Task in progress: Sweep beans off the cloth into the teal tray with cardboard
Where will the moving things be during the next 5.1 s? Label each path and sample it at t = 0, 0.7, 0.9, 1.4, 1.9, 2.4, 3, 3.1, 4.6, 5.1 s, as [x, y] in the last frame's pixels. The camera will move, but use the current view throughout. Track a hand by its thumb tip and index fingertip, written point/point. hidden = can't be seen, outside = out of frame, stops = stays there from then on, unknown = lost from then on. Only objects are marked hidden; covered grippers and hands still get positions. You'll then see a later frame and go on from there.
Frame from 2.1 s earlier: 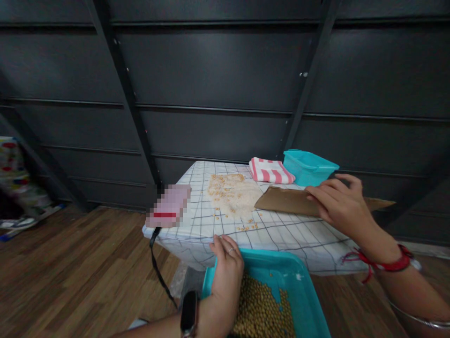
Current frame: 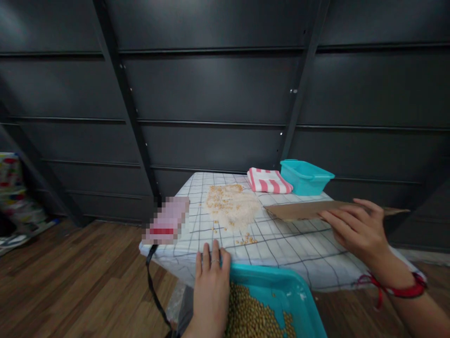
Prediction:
brown cardboard sheet: [325, 209] [317, 228] [317, 228] [317, 228] [317, 228] [310, 228] [306, 222] [307, 219] [304, 216] [305, 221]
left hand: [216, 266]/[223, 252] [218, 265]/[224, 252] [215, 268]/[224, 251] [227, 269]/[223, 246] [222, 267]/[223, 248] stops
right hand: [333, 217]/[318, 217] [267, 254]/[259, 228] [254, 268]/[246, 239] [251, 272]/[246, 245] [266, 251]/[256, 239] [312, 248]/[300, 224] [314, 237]/[306, 235] [315, 232]/[309, 231] [317, 209]/[308, 213] [322, 217]/[309, 217]

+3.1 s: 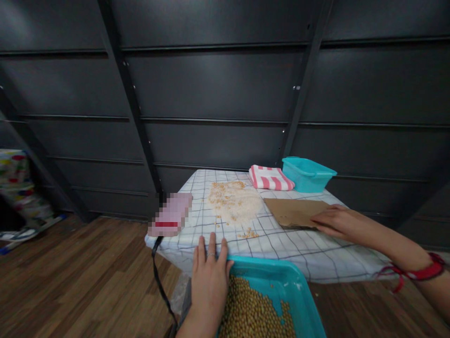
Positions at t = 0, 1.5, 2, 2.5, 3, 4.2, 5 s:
brown cardboard sheet: [308, 213] [306, 209] [306, 212] [306, 215] [297, 216] [299, 222] [304, 226]
small cluster of beans: [248, 235] [248, 235] [250, 234] [252, 238] [252, 237] [253, 239] [255, 246]
right hand: [316, 225]/[310, 225] [318, 201]/[309, 205] [323, 208]/[310, 209] [323, 211]/[307, 212] [309, 213]/[298, 215] [316, 219]/[303, 220] [323, 223]/[306, 223]

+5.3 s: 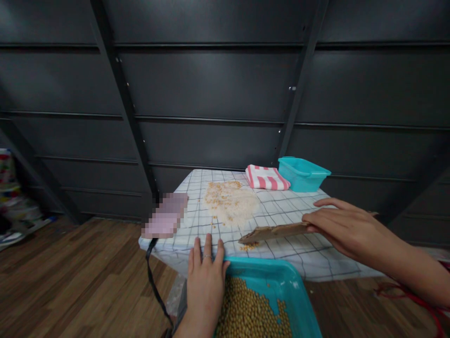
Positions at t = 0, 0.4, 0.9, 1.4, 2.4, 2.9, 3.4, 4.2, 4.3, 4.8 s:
brown cardboard sheet: [302, 228] [305, 237] [304, 231] [290, 215] [277, 203] [275, 203] [274, 206] [268, 202] stops
right hand: [316, 224]/[305, 224] [320, 233]/[308, 236] [320, 227]/[306, 227] [299, 208]/[290, 209] [279, 200]/[275, 200] [279, 199]/[274, 200] [279, 201]/[274, 202] [271, 199]/[267, 198] [268, 198]/[264, 198] [272, 199]/[267, 200]

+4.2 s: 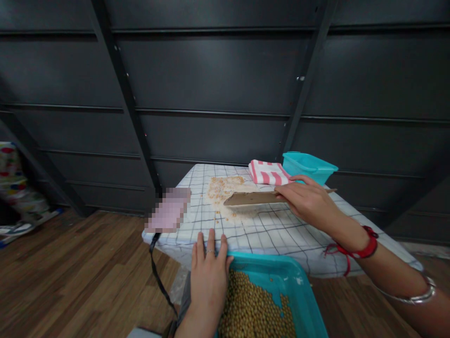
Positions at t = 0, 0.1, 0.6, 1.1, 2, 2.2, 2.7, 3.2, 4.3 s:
brown cardboard sheet: [276, 197] [273, 197] [277, 198] [273, 201] [273, 202] [274, 201] [285, 207] [284, 207] [300, 220]
right hand: [280, 194]/[275, 193] [276, 193]/[271, 193] [281, 194]/[275, 195] [277, 198]/[271, 200] [280, 198]/[271, 200] [283, 197]/[274, 200] [296, 203]/[282, 207] [294, 201]/[282, 205] [320, 217]/[305, 219]

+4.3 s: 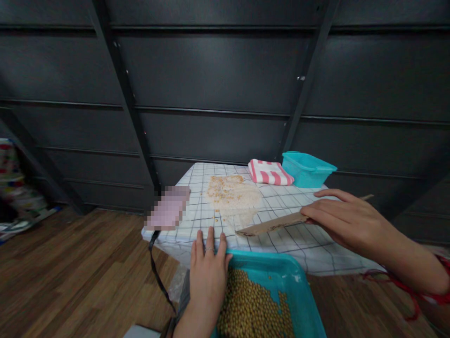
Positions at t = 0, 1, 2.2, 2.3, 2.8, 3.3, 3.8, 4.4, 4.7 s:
brown cardboard sheet: [299, 218] [301, 217] [300, 224] [301, 225] [299, 223] [299, 226] [309, 238] [291, 224] [296, 221]
right hand: [319, 215]/[304, 217] [318, 213]/[304, 214] [323, 221]/[304, 225] [325, 221]/[305, 226] [319, 220]/[305, 224] [323, 223]/[306, 228] [340, 231]/[319, 242] [308, 222]/[295, 225] [311, 220]/[299, 223]

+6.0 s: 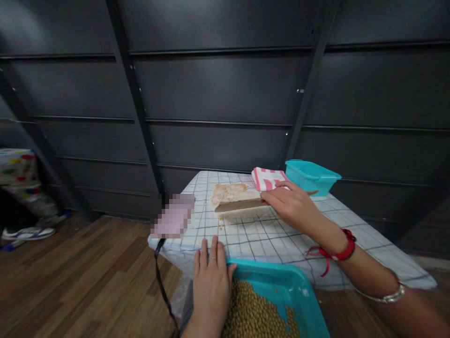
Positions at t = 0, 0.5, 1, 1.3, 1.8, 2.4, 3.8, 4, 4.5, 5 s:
brown cardboard sheet: [263, 201] [261, 210] [260, 214] [265, 216] [266, 216] [264, 217] [277, 221] [279, 224] [293, 231] [300, 216]
few stray beans: [221, 223] [221, 227] [221, 233] [222, 236] [223, 236] [224, 238] [229, 247] [231, 250] [242, 271] hidden
right hand: [270, 197]/[262, 200] [266, 206]/[260, 208] [267, 210]/[260, 212] [274, 211]/[266, 213] [275, 210]/[267, 214] [270, 210]/[264, 214] [289, 213]/[280, 218] [293, 216]/[284, 221] [312, 223]/[303, 227] [312, 214]/[302, 214]

